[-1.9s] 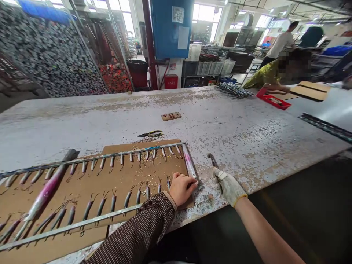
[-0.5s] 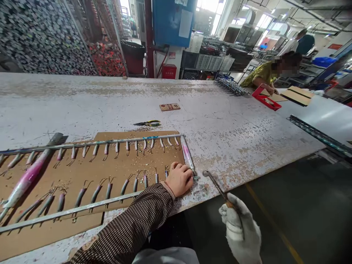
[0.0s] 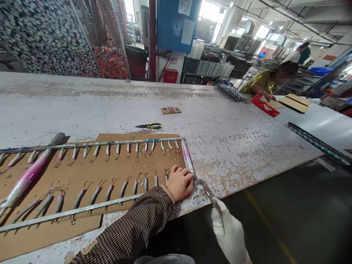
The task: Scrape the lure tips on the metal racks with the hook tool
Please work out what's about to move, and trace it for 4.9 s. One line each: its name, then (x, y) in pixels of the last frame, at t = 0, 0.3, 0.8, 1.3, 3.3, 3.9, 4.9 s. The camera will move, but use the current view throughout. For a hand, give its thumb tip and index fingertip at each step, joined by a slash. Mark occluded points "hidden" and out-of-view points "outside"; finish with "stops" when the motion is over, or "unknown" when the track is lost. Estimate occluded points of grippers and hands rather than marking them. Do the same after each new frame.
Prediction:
metal hook tool: (210, 196) (208, 195) (221, 190) (212, 194) hidden (224, 189) (208, 195)

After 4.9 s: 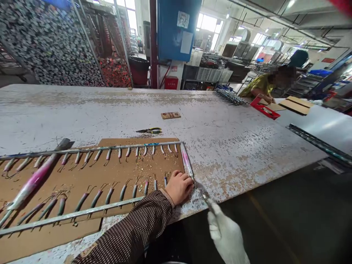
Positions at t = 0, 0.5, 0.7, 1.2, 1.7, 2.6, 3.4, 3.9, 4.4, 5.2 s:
metal hook tool: (208, 201) (214, 194) (205, 201) (221, 196) (208, 203) (223, 193) (219, 193) (207, 201) (209, 201) (211, 201)
right hand: (216, 217)/(214, 202) (218, 216)/(217, 201) (215, 220)/(213, 205) (222, 220)/(223, 204) (217, 219)/(216, 205) (229, 217)/(229, 202) (222, 216)/(219, 202) (218, 219)/(216, 206) unknown

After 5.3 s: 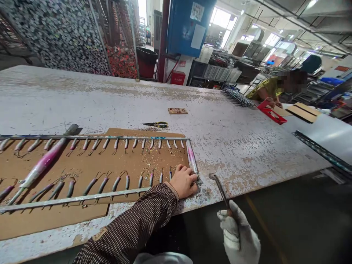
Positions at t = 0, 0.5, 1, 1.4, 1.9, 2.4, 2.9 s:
metal hook tool: (222, 192) (213, 201) (211, 197) (214, 205) (215, 197) (213, 203) (210, 207)
left hand: (196, 187)/(193, 185) (196, 187)/(193, 186) (196, 187)/(193, 185) (196, 187)/(193, 186) (196, 186)/(193, 185) (189, 176)/(185, 172) (185, 178)/(179, 176)
right hand: (222, 217)/(222, 202) (220, 218)/(219, 204) (219, 219)/(219, 207) (221, 221)/(221, 208) (221, 219)/(219, 206) (222, 216)/(219, 207) (212, 217)/(213, 212)

